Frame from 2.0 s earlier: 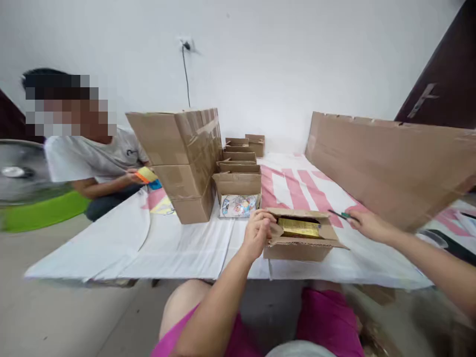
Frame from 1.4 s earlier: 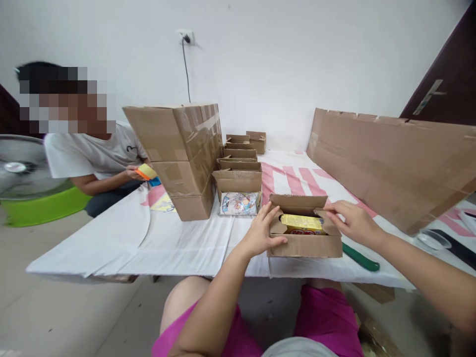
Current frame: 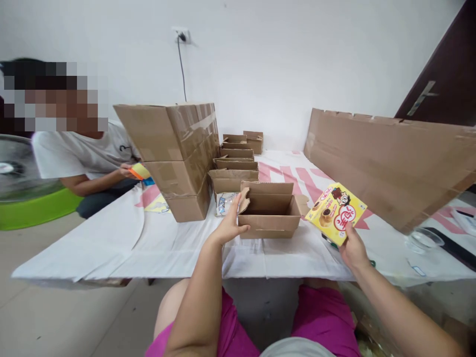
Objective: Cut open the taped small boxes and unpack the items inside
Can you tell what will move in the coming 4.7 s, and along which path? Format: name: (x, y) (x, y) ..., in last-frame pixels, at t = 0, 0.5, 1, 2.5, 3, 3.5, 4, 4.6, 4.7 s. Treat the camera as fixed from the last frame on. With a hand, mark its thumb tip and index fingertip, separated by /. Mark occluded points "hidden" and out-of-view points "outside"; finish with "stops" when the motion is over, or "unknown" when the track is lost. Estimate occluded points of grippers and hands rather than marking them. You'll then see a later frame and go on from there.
open cardboard box with torn flaps: (271, 213) (269, 211) (269, 211) (269, 211) (269, 211) (271, 209) (259, 201) (261, 201) (269, 209)
yellow snack box: (336, 213) (322, 233) (331, 233) (343, 220) (291, 240) (285, 240) (283, 241) (285, 245) (286, 245)
left hand: (250, 225)/(240, 193) (296, 243)/(302, 235) (307, 254)/(292, 236) (326, 234)/(310, 223) (269, 261)/(264, 252) (246, 243)/(235, 217) (233, 211)/(230, 206) (229, 212)/(228, 205) (239, 218)/(237, 211)
right hand: (347, 220)/(338, 212) (329, 238)/(326, 232) (348, 238)/(358, 225) (354, 228)/(351, 213) (305, 246)/(302, 228) (291, 252)/(292, 242) (293, 254)/(292, 238) stops

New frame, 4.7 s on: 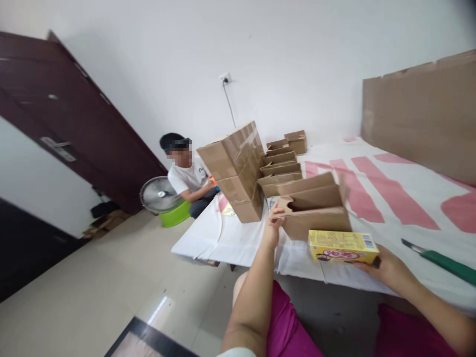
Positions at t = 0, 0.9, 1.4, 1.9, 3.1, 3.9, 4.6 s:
open cardboard box with torn flaps: (314, 208) (340, 235) (344, 238) (343, 236) (328, 214) (328, 213) (326, 210)
left hand: (286, 218)/(284, 212) (297, 229)/(292, 206) (298, 235)/(292, 206) (298, 230)/(292, 205) (292, 213)/(287, 205) (294, 214)/(297, 209) (301, 220)/(295, 206)

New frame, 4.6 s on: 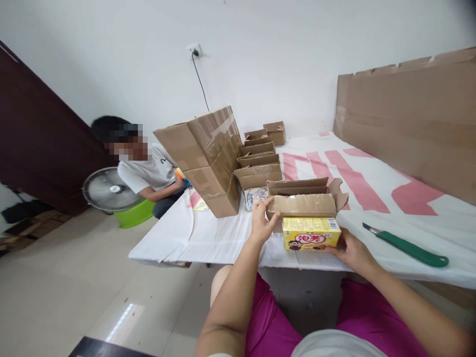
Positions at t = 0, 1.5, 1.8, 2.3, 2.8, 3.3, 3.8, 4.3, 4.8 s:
green utility knife: (407, 247) (407, 247) (407, 247) (407, 247) (390, 238) (349, 228) (335, 216) (334, 213) (336, 192)
left hand: (279, 212)/(274, 198) (282, 216)/(269, 196) (282, 215)/(269, 195) (290, 222)/(279, 201) (290, 223)/(280, 202) (290, 222)/(285, 203) stops
right hand: (327, 245)/(330, 229) (328, 245)/(331, 229) (328, 245)/(331, 227) (328, 244)/(331, 224) (390, 240)/(386, 232) (354, 234)/(343, 217) (342, 223)/(334, 210) (338, 217)/(331, 204) (334, 203)/(335, 180)

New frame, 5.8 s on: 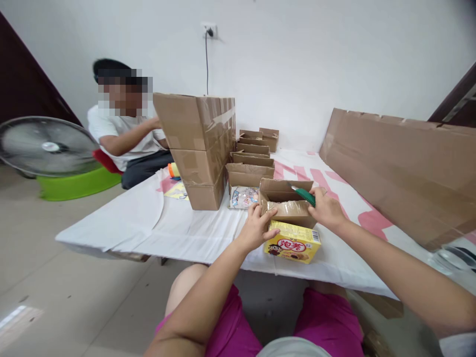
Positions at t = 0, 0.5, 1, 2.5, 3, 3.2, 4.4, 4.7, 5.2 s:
green utility knife: (306, 196) (311, 195) (337, 189) (306, 195) (351, 192) (387, 225) (361, 257) (353, 256) (353, 256)
open cardboard box with torn flaps: (286, 203) (289, 204) (294, 206) (288, 206) (292, 207) (290, 207) (292, 207) (295, 207) (250, 206)
left hand: (278, 230)/(276, 210) (277, 230)/(276, 210) (277, 230)/(275, 211) (277, 229)/(275, 210) (275, 230)/(275, 211) (275, 228)/(275, 211) (277, 227)/(276, 210) (280, 235)/(277, 210) (231, 201)/(231, 195)
right hand: (311, 205)/(310, 194) (309, 203)/(310, 192) (331, 195)/(334, 187) (311, 205)/(311, 199) (344, 203)/(347, 201) (378, 234)/(382, 234) (363, 267)/(362, 258) (329, 254)/(331, 231) (295, 247)/(294, 240)

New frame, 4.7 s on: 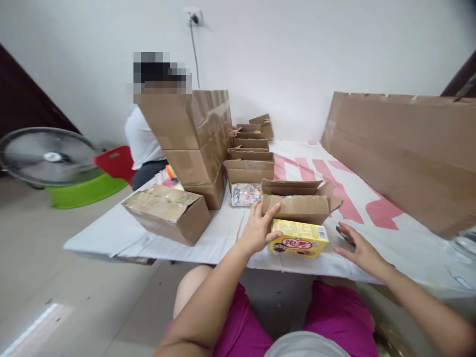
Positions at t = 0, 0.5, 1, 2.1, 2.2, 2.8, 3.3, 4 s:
open cardboard box with torn flaps: (297, 202) (248, 204) (247, 201) (248, 193) (251, 189) (256, 174) stops
left hand: (283, 232)/(279, 206) (230, 200)/(229, 193) (262, 214)/(260, 221) (253, 206)/(249, 207) (255, 201)/(252, 201) (255, 188)/(248, 181) (212, 171)/(166, 156) (208, 173)/(167, 155)
right hand: (336, 248)/(337, 224) (300, 243)/(299, 235) (300, 244)/(299, 235) (299, 245)/(298, 235) (299, 245)/(298, 234) stops

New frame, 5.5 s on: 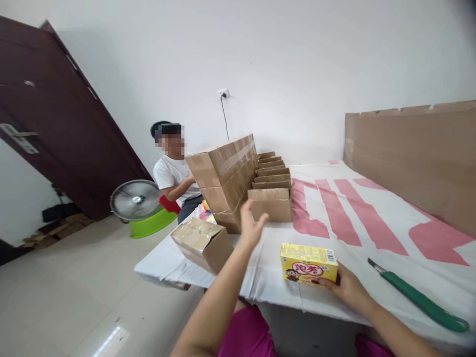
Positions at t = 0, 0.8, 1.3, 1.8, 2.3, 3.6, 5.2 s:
yellow snack box: (309, 266) (269, 216) (268, 217) (268, 217) (268, 217) (273, 215) (255, 211)
small taped cardboard box: (202, 245) (202, 245) (202, 245) (207, 246) (323, 253) (290, 251) (290, 251)
right hand: (320, 278)/(318, 262) (324, 271)/(324, 265) (326, 272)/(325, 267) (325, 274)/(324, 269) (361, 258)/(345, 249) (290, 211)/(287, 215) (296, 212)/(298, 215)

